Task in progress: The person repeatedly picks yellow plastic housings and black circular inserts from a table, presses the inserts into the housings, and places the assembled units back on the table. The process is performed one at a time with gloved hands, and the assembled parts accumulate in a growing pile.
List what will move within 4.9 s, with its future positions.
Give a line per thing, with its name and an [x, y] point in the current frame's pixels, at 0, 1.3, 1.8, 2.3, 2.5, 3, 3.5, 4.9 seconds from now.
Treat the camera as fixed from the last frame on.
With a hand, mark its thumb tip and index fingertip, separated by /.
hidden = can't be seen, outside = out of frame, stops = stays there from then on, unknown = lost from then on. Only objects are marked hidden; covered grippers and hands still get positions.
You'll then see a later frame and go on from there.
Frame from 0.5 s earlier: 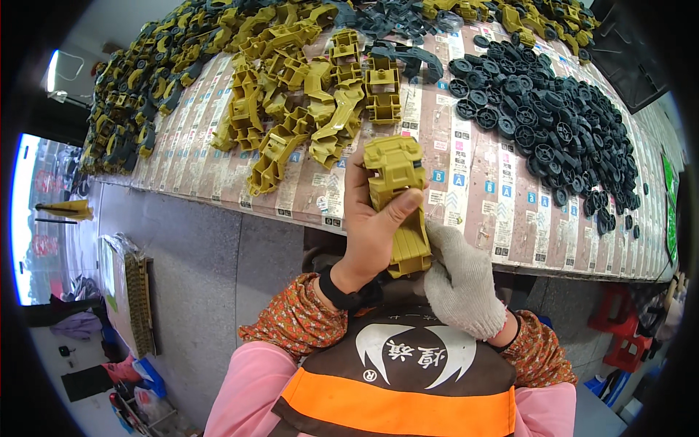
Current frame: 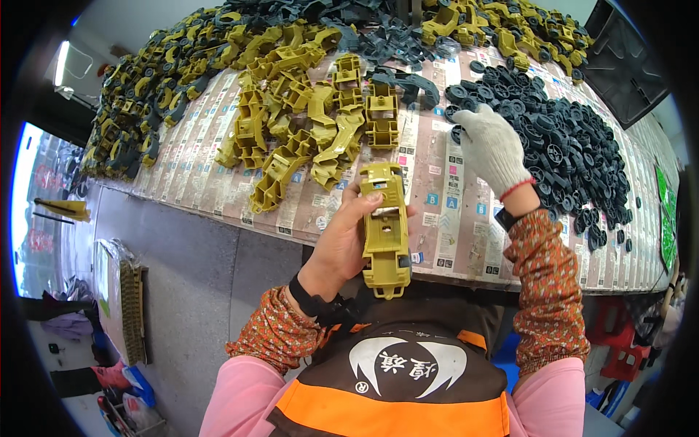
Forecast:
yellow plastic toy car housing: [384, 229] [413, 235] [413, 245] [420, 249] [408, 237] [387, 220] [385, 213] hidden
black plastic wheel: [452, 113] [459, 203] [445, 209] [424, 196] [417, 192] [398, 180] [395, 174] hidden
black plastic wheel: [457, 134] [457, 134] [457, 134] [457, 134] [478, 162] [447, 209] [432, 245] hidden
left hand: [376, 194]/[384, 177] [411, 208]/[404, 182] [419, 221]/[407, 190] [434, 237]/[422, 195] [418, 214]/[407, 185] [390, 195]/[385, 182] [400, 199]/[355, 158] [342, 149]/[320, 122]
right hand: [466, 131]/[463, 122] [458, 210]/[457, 198] [445, 230]/[444, 202] [458, 223]/[453, 213] [487, 162]/[479, 151] [455, 217]/[455, 202] [437, 266]/[432, 236] [456, 83]/[457, 71]

